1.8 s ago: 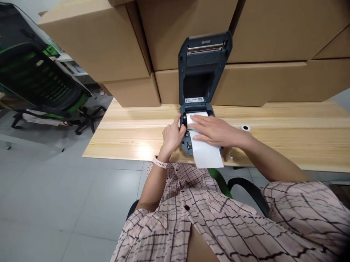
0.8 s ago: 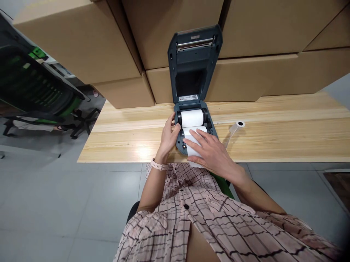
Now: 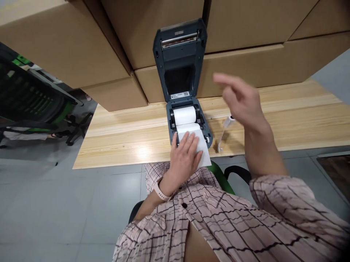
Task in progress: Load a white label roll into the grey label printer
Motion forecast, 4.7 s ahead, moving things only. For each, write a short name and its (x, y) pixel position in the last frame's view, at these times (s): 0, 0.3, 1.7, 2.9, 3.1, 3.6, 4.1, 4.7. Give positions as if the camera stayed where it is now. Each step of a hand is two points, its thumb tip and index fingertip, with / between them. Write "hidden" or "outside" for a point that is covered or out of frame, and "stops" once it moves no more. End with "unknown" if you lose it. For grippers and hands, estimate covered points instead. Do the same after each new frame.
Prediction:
grey label printer with hinged lid: (183, 93) (183, 93) (189, 120) (187, 123) (187, 123) (189, 123) (185, 105) (183, 99)
left hand: (199, 151)/(202, 137) (193, 163)/(204, 153) (183, 142)/(167, 129) (178, 149)/(168, 134) (185, 150)/(167, 135) (173, 149)/(167, 132) (173, 118)/(167, 109) (172, 125)/(171, 119)
right hand: (221, 89)/(210, 81) (216, 6)/(189, 17) (202, 138)/(207, 113) (190, 135)/(190, 133) (192, 136)/(191, 131) (215, 140)/(210, 121) (205, 50)/(200, 27) (181, 116)/(177, 108)

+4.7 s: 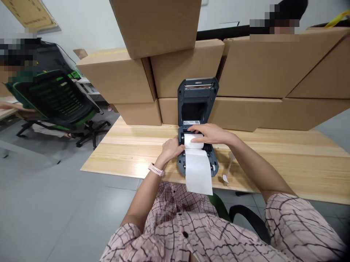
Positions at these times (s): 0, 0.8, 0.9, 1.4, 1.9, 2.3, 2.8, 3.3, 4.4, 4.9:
grey label printer with hinged lid: (196, 127) (196, 127) (196, 127) (196, 127) (196, 127) (196, 127) (196, 127) (196, 127) (196, 122) (198, 145)
large white label roll: (194, 140) (229, 132) (224, 134) (218, 135) stops
small white paper roll: (238, 153) (238, 153) (238, 153) (238, 153) (259, 149) (193, 149) stops
left hand: (181, 146)/(181, 141) (182, 147)/(183, 141) (182, 147)/(183, 141) (181, 146)/(183, 141) (182, 147)/(184, 141) (182, 146)/(183, 140) (182, 147)/(183, 138) (185, 143)/(182, 137) (196, 183)/(205, 172) (189, 178)/(186, 162)
right hand: (191, 140)/(188, 132) (227, 138)/(221, 122) (222, 138)/(218, 124) (241, 150)/(234, 137) (252, 151)/(231, 145) (189, 153)/(183, 144) (196, 161)/(189, 158) (195, 165)/(188, 160) (220, 68)/(205, 78) (210, 156)/(201, 154)

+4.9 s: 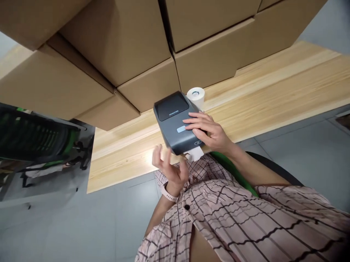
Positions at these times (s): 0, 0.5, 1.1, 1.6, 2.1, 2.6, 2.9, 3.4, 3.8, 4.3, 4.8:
grey label printer with hinged lid: (177, 122) (178, 122) (179, 124) (179, 124) (177, 113) (170, 98) stops
large white label roll: (196, 98) (196, 98) (196, 98) (196, 98) (196, 98) (196, 98) (196, 98) (196, 98) (196, 98) (195, 93) (178, 120)
small white paper roll: (180, 125) (180, 125) (180, 125) (180, 125) (180, 125) (180, 125) (179, 125) (221, 108) (219, 111) stops
left hand: (182, 159)/(170, 147) (176, 143)/(161, 132) (199, 151)/(201, 162) (164, 152)/(160, 142) (163, 126)/(152, 116) (170, 125)/(161, 112) (168, 128)/(158, 113) (165, 128)/(160, 114) (164, 129)/(152, 114) stops
right hand: (193, 128)/(185, 130) (193, 130)/(181, 124) (192, 131)/(183, 130) (191, 137)/(185, 128) (189, 102)/(183, 68) (169, 96)/(163, 91) (174, 129)/(170, 127) (221, 112)/(213, 105) (207, 106)/(196, 90) (190, 102)/(182, 96) (176, 131)/(176, 119)

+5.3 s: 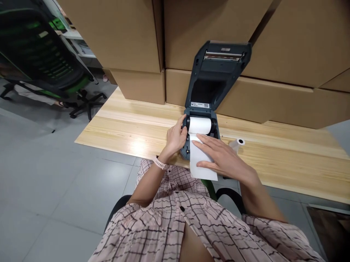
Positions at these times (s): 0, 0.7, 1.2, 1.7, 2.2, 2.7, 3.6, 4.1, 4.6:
grey label printer with hinged lid: (207, 105) (207, 105) (207, 105) (204, 101) (203, 131) stops
left hand: (184, 127)/(186, 114) (185, 126)/(185, 115) (208, 150)/(211, 143) (202, 181)/(212, 172) (179, 143)/(178, 131) (195, 141)/(184, 124) (207, 169)/(202, 180) (175, 151)/(178, 147) (184, 151)/(180, 133)
right hand: (196, 164)/(191, 142) (191, 170)/(189, 146) (202, 174)/(196, 162) (264, 44)/(245, 36) (221, 151)/(209, 145) (216, 151)/(220, 132) (215, 151)/(213, 136) (206, 150)/(204, 141) (227, 154)/(225, 136)

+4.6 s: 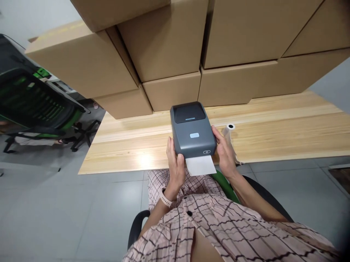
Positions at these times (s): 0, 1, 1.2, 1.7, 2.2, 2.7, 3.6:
grey label printer with hinged lid: (192, 130) (188, 106) stops
large white label roll: (189, 124) (189, 124) (189, 124) (188, 125) (227, 108) (211, 114) (211, 114)
small white paper roll: (230, 129) (230, 129) (230, 129) (230, 129) (230, 129) (230, 129) (190, 127)
left hand: (179, 153)/(171, 137) (178, 129)/(175, 121) (176, 131)/(173, 122) (176, 132)/(176, 125) stops
right hand: (218, 144)/(212, 127) (204, 52)/(204, 40) (200, 71)/(197, 60) (186, 133)/(177, 116) (224, 117)/(212, 92) (217, 117)/(212, 101) (190, 131)/(178, 121)

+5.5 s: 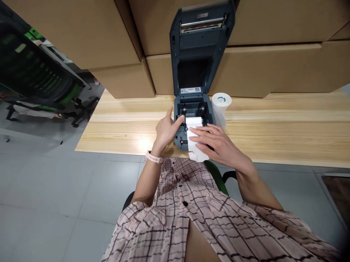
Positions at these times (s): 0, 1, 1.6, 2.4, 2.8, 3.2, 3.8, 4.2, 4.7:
grey label printer with hinged lid: (195, 86) (202, 110) (196, 118) (196, 121) (196, 121) (201, 113) (199, 93) (196, 90) (196, 90)
small white paper roll: (194, 122) (194, 122) (194, 122) (194, 122) (194, 122) (194, 122) (194, 122) (194, 122) (203, 121)
right hand: (196, 144)/(187, 141) (263, 89)/(211, 81) (208, 135)/(202, 115) (210, 133)/(198, 124) (196, 143)/(192, 129) (229, 138)/(227, 112) (219, 78)/(209, 75) (192, 100)/(189, 104) (207, 126)/(195, 119)

